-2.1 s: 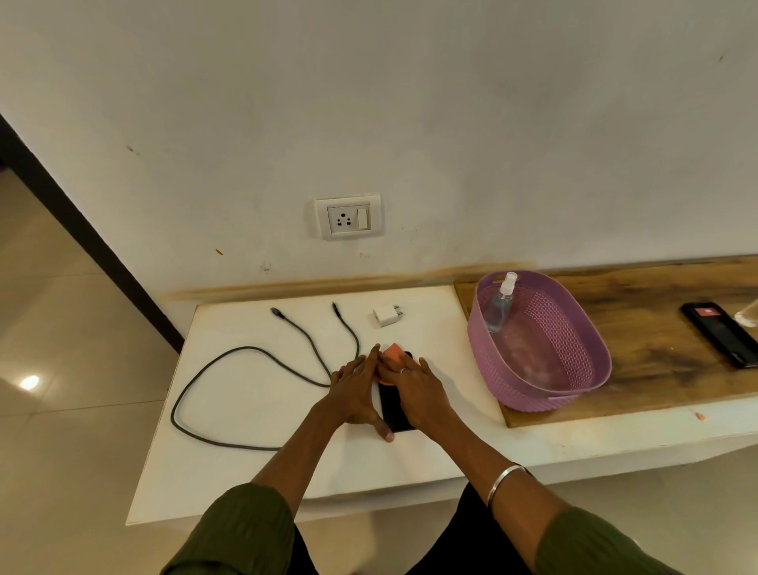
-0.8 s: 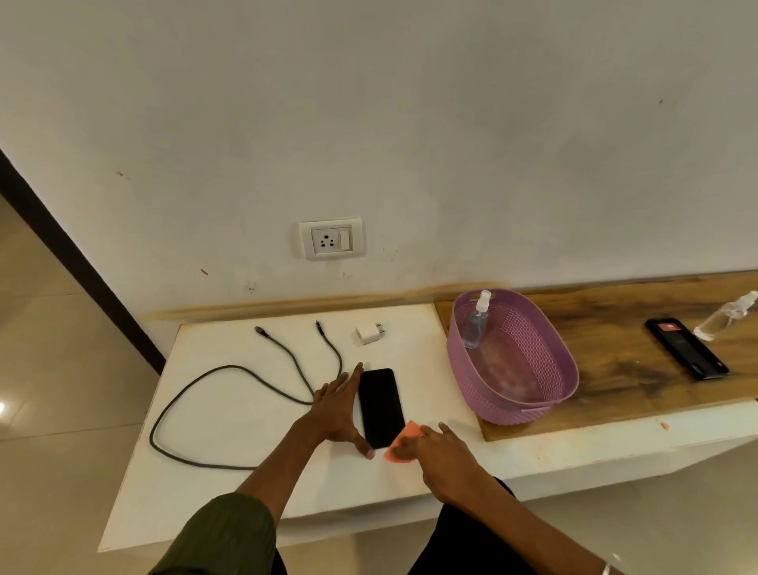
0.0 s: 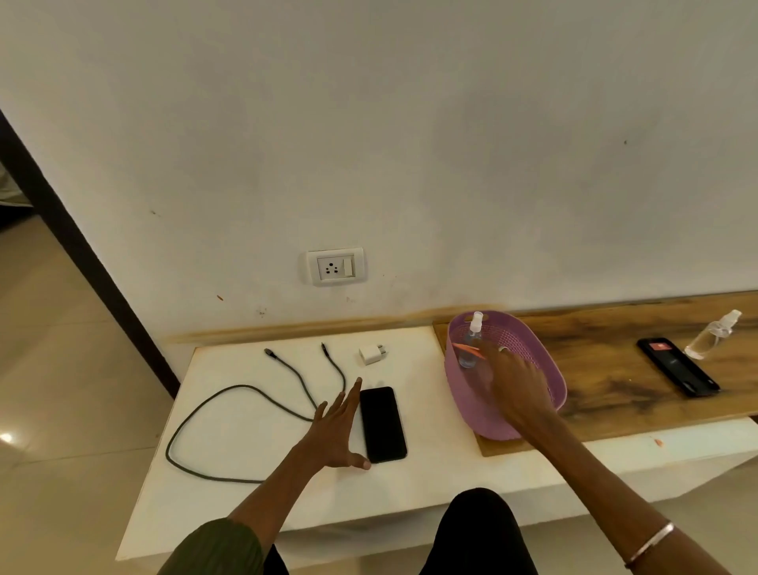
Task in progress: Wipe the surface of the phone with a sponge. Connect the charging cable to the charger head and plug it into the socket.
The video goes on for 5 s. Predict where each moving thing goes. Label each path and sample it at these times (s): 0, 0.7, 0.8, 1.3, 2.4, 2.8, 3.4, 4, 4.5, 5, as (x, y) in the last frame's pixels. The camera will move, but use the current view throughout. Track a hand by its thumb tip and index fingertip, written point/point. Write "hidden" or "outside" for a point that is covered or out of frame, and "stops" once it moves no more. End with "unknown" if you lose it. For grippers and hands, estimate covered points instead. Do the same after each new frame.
orange sponge cloth: (470, 351) (485, 390) (491, 397) (498, 397) stops
black charging cable: (167, 453) (167, 453) (167, 453) (167, 453) (167, 454) (158, 449) (148, 449) (248, 448) (242, 459) (231, 466)
white charger head: (372, 353) (372, 353) (372, 353) (372, 353) (370, 357) (372, 347) (380, 284) (392, 250) (391, 248) (391, 255)
left hand: (373, 467)/(356, 379) (336, 419)/(333, 391) (333, 419)/(334, 397) (303, 401)/(311, 396) (290, 365)/(283, 364) (306, 351)/(306, 346) (337, 279)/(339, 284) (359, 251)/(357, 252) (353, 250)/(351, 250) (353, 256)/(352, 263)
right hand: (484, 367)/(473, 341) (486, 390)/(495, 392) (488, 391)/(496, 393) (475, 335)/(460, 337) (379, 366)/(374, 348) (383, 361)/(373, 338) (397, 303)/(378, 278) (402, 269)/(386, 238) (399, 270)/(385, 237) (404, 275)/(385, 244)

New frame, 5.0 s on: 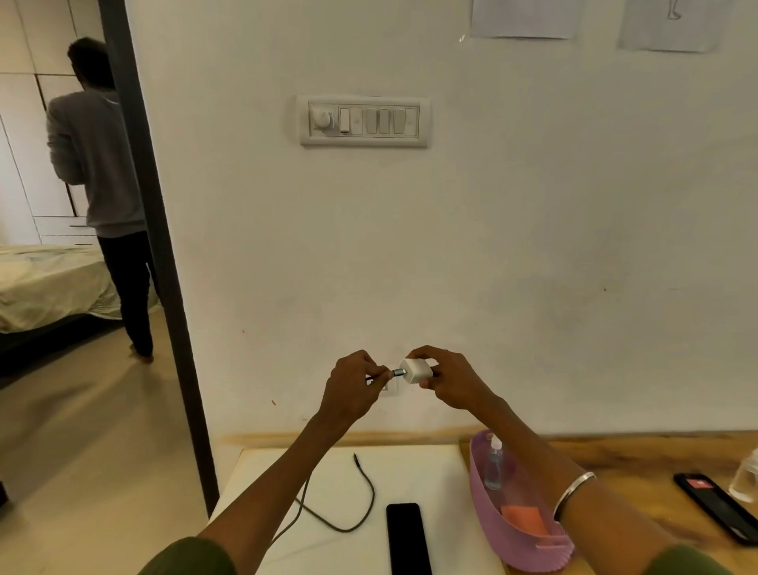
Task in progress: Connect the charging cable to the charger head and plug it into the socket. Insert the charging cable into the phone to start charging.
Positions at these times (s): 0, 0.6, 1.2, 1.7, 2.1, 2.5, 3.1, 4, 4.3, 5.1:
black charging cable: (294, 522) (291, 531) (293, 537) (304, 544) (314, 553) (325, 561) (349, 514) (347, 521) (346, 521) (257, 495)
white charger head: (417, 370) (412, 371) (407, 374) (408, 377) (405, 378) (391, 382) (367, 386) stops
left hand: (389, 369)/(387, 374) (389, 370)/(385, 376) (383, 373)/(383, 373) (385, 380)/(383, 379) (392, 372)/(390, 383) (385, 388)/(381, 397) (370, 393)/(364, 401) (376, 392)/(368, 403) (376, 387)/(367, 399) (395, 470)/(392, 448)
right hand: (426, 386)/(412, 362) (420, 388)/(407, 362) (415, 391)/(403, 364) (421, 393)/(404, 367) (418, 391)/(398, 367) (418, 393)/(408, 367) (432, 472)/(418, 460) (438, 487)/(422, 477) (434, 489)/(422, 479) (408, 510)/(422, 497)

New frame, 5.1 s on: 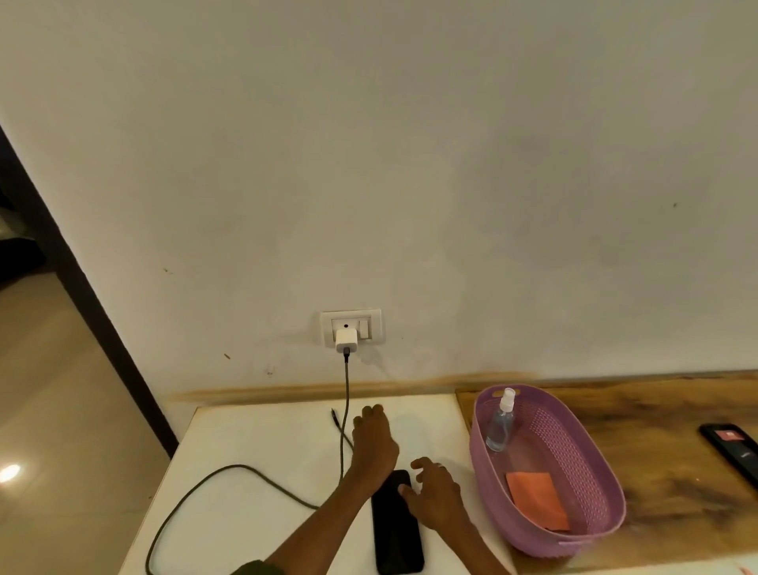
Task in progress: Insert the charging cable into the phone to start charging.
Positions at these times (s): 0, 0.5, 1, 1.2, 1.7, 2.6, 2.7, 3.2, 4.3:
black smartphone: (397, 523) (393, 517) (393, 522) (393, 517) (413, 477) (405, 383) (404, 381) (404, 390) (400, 403)
black charging cable: (201, 481) (196, 480) (194, 489) (187, 505) (161, 543) outside outside outside outside
left hand: (380, 437)/(377, 410) (356, 450)/(342, 423) (383, 412)/(390, 414) (384, 379)/(397, 387) (366, 383)/(381, 389) (391, 454)/(396, 451) (394, 453)/(398, 450) (388, 446)/(393, 438) (385, 449)/(389, 455)
right hand: (395, 485)/(412, 465) (358, 523)/(417, 475) (364, 525)/(420, 479) (365, 516)/(421, 473) (383, 470)/(408, 462) (444, 367)/(399, 360) (437, 369)/(398, 359) (425, 382)/(391, 369) (418, 380)/(380, 376)

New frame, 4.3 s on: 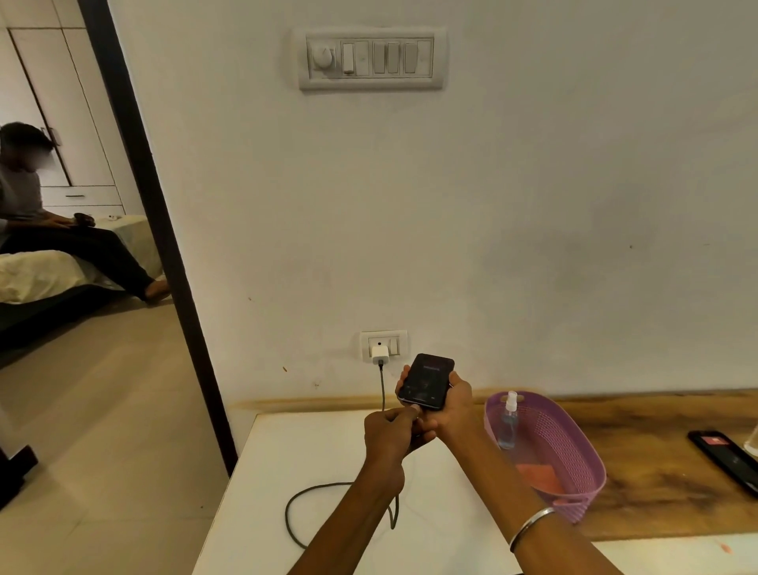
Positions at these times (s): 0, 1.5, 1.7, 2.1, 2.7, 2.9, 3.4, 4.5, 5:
black smartphone: (426, 382) (431, 456) (430, 458) (426, 461) (413, 461) (412, 465) (410, 473) stops
black charging cable: (287, 512) (300, 486) (295, 486) (305, 449) (307, 455) (297, 448) stops
left hand: (417, 409)/(420, 415) (373, 539)/(364, 519) (362, 534)/(368, 524) (344, 506)/(354, 472) (344, 474)/(351, 456) (335, 475)/(338, 451) (344, 477)/(345, 450) (350, 462)/(358, 441) (353, 477)/(355, 459)
right hand: (439, 366)/(412, 366) (426, 452)/(423, 456) (426, 452)/(427, 457) (420, 453)/(429, 454) (407, 455)/(425, 452) (406, 458)/(425, 454) (407, 468)/(426, 459) (407, 389)/(394, 352) (434, 427)/(439, 388)

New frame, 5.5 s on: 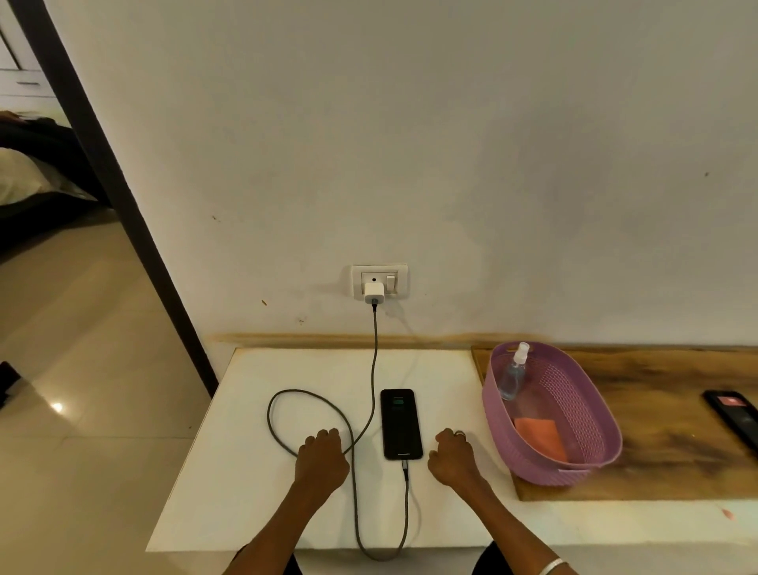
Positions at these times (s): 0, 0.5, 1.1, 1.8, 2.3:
black charging cable: (278, 394) (278, 394) (277, 394) (279, 370) (299, 360)
left hand: (336, 449)/(336, 436) (343, 450)/(336, 446) (347, 457)/(344, 450) (339, 426)/(341, 413) (343, 432)/(348, 415)
right hand: (429, 452)/(438, 437) (417, 460)/(428, 442) (380, 453)/(425, 429) (383, 446)/(421, 424) (379, 434)/(418, 413)

